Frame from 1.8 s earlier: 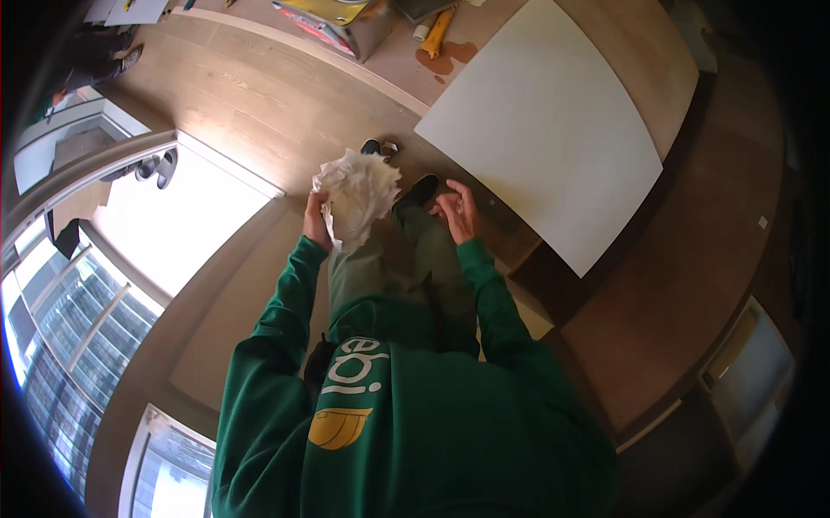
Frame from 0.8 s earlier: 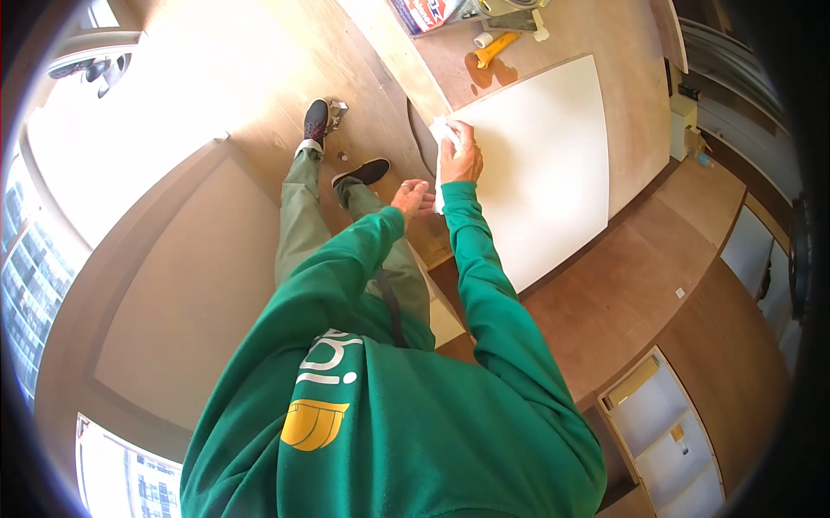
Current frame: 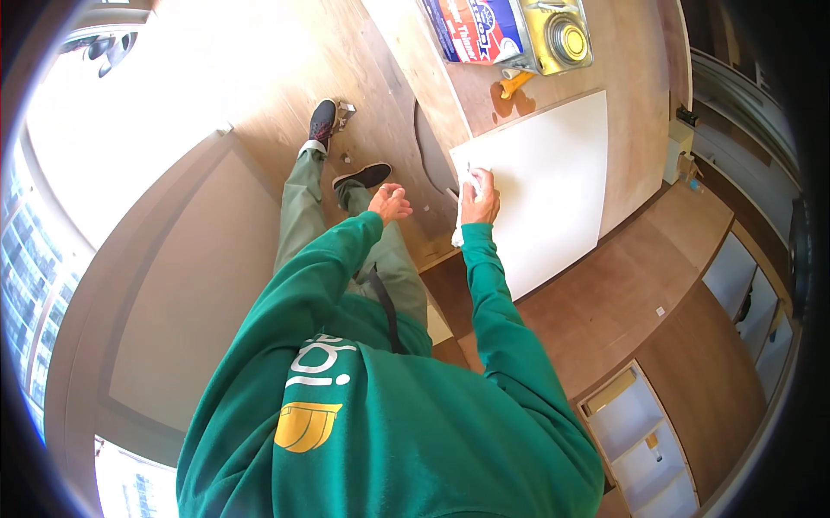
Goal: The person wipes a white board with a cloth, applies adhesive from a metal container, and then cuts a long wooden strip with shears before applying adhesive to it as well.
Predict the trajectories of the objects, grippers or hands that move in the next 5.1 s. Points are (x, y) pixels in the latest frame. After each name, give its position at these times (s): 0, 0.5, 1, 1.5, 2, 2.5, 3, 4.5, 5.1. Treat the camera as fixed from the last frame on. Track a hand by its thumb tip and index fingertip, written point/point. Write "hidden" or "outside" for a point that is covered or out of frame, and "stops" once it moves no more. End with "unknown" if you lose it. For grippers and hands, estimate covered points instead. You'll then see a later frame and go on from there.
crumpled white cloth: (464, 194) (454, 171) (504, 159) (542, 2) stops
left hand: (402, 188)/(399, 187) (386, 187)/(385, 185) (331, 164)/(329, 145) (319, 113)/(324, 90) (308, 21)/(391, 9) (460, 237)/(482, 147) (500, 239)/(534, 114) (195, 91)/(199, 90) (162, 66)/(170, 66)
right hand: (467, 179)/(472, 168) (462, 168)/(468, 155) (549, 173)/(568, 156) (582, 56)/(610, 58) (456, 110)/(495, 47) (509, 192)/(504, 169) (472, 127)/(479, 91) (345, 1)/outside outside

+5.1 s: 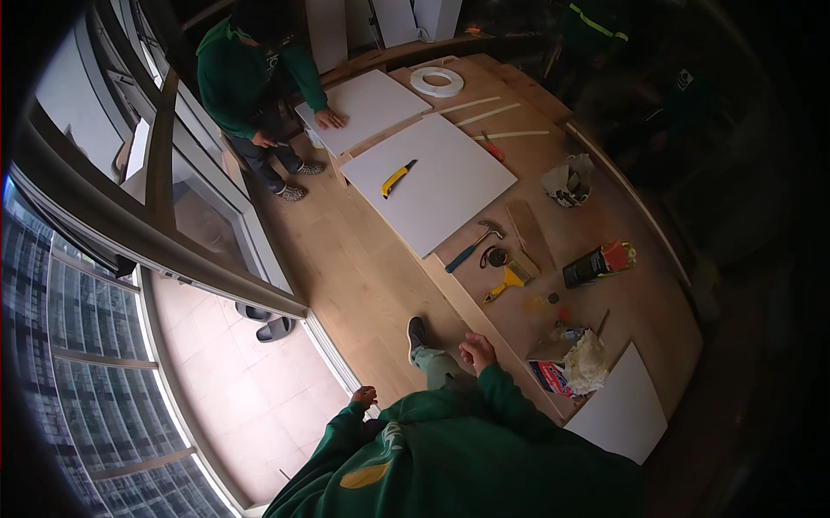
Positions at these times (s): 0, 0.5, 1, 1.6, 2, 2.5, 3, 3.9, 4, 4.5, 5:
left hand: (375, 386)/(376, 386) (322, 335)/(324, 334) (278, 265)/(280, 266) (264, 255)/(267, 260) (271, 223)/(274, 228) (289, 174)/(292, 175) (271, 168)/(276, 170) (316, 98)/(322, 101) (321, 93)/(327, 96) (359, 74)/(363, 75) (366, 66)/(368, 66)
right hand: (464, 340)/(467, 334) (394, 206)/(396, 204) (353, 87)/(357, 76) (352, 70)/(352, 61) (375, 115)/(379, 112) (379, 140)/(386, 137) (318, 139)/(326, 137) (366, 121)/(374, 120) (373, 117)/(381, 116) (392, 91)/(399, 88) (403, 73)/(404, 70)

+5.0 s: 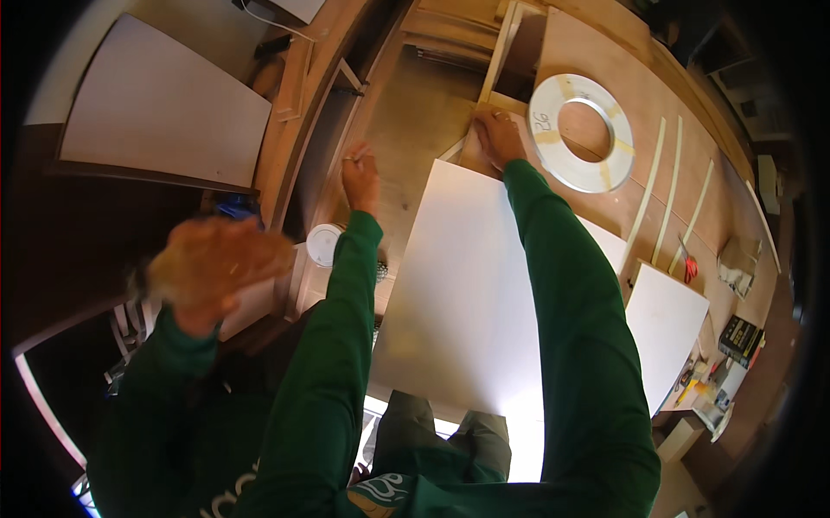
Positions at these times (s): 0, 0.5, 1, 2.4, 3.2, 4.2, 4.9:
coiled brown edge banding strip: (270, 78) (270, 78) (279, 70) (598, 304) outside (668, 498) (684, 474)
left hand: (369, 155)/(367, 145) (302, 93)/(296, 92) (282, 91)/(282, 94) (413, 209)/(408, 204) (592, 501)/(596, 488) (621, 515)/(621, 507) (664, 488)/(663, 484)
right hand: (480, 129)/(476, 117) (489, 130)/(482, 123) (499, 132)/(491, 127) (510, 159)/(508, 145) (628, 489)/(634, 480) (655, 476)/(655, 472) (670, 459)/(669, 457)

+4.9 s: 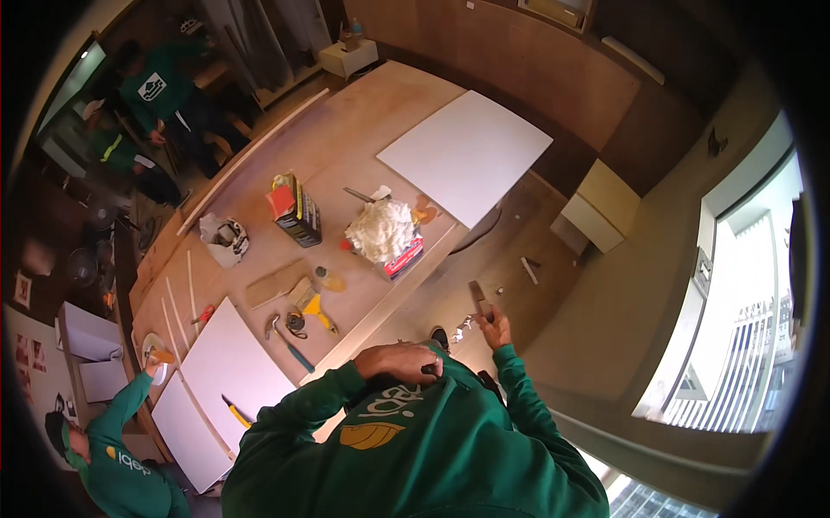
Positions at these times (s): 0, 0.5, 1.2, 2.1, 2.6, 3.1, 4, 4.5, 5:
coiled brown edge banding strip: (481, 302) (462, 215) (366, 180) stops
left hand: (431, 381)/(436, 374) (462, 314)/(460, 309) (509, 293)/(503, 293) (479, 258)/(476, 263) (461, 320)/(459, 322) (476, 297)/(473, 301) (479, 299)/(470, 298) (462, 300)/(450, 303) (420, 317)/(413, 321)
right hand: (477, 315)/(483, 311) (464, 207)/(468, 204) (425, 192)/(417, 192) (541, 227)/(537, 222) (498, 251)/(491, 250) (502, 212)/(503, 222) (472, 222)/(469, 230) (471, 221)/(467, 226) (407, 198)/(398, 191)

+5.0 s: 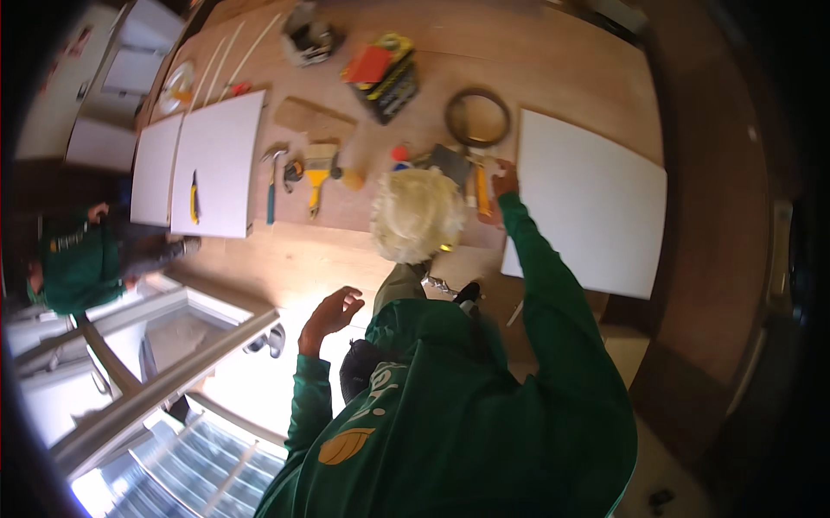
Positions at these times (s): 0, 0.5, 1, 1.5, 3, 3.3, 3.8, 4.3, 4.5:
coiled brown edge banding strip: (477, 118) (481, 108) (506, 155) (606, 320) (266, 281) (359, 302) (562, 343) (601, 311) (605, 307)
left hand: (364, 303)/(361, 294) (330, 257)/(329, 250) (480, 186)/(487, 151) (578, 321)/(573, 301) (289, 341)/(298, 334) (341, 329)/(346, 334) (446, 328)/(442, 331) (511, 310)/(502, 317) (530, 311)/(522, 313)
right hand: (501, 174)/(501, 159) (494, 143)/(493, 133) (547, 195)/(553, 173) (604, 305)/(596, 293) (342, 156)/(345, 142) (499, 190)/(507, 176) (681, 318)/(687, 315) (646, 303)/(649, 298) (645, 294)/(648, 293)

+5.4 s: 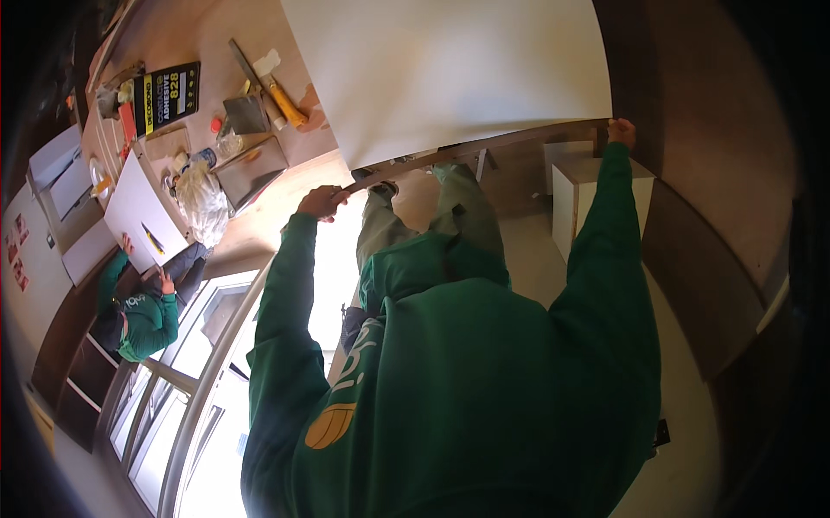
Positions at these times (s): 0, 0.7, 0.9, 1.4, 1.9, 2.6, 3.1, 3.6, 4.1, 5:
coiled brown edge banding strip: (467, 148) (483, 139) (478, 136) (464, 139) (484, 136) (337, 248) (280, 313) (289, 286) (261, 279) (206, 271)
red-handled shears: (136, 136) (136, 136) (136, 136) (136, 136) (136, 136) (136, 136) (136, 136) (136, 136) (136, 131) (165, 253)
left hand: (353, 191)/(348, 201) (372, 153)/(371, 160) (347, 169)/(348, 175) (354, 166)/(352, 167) (382, 163)/(382, 162) (298, 309)/(302, 307) (284, 332)/(287, 330) (296, 311)/(302, 308) (266, 308)/(271, 307) (214, 295)/(220, 293)
right hand: (615, 122)/(624, 122) (648, 137)/(653, 139) (614, 123)/(625, 123) (620, 125)/(630, 125) (663, 122)/(672, 122) (419, 150)/(421, 134) (245, 249)/(244, 243) (148, 169)/(153, 165) (144, 132)/(146, 124) (172, 245)/(175, 245)

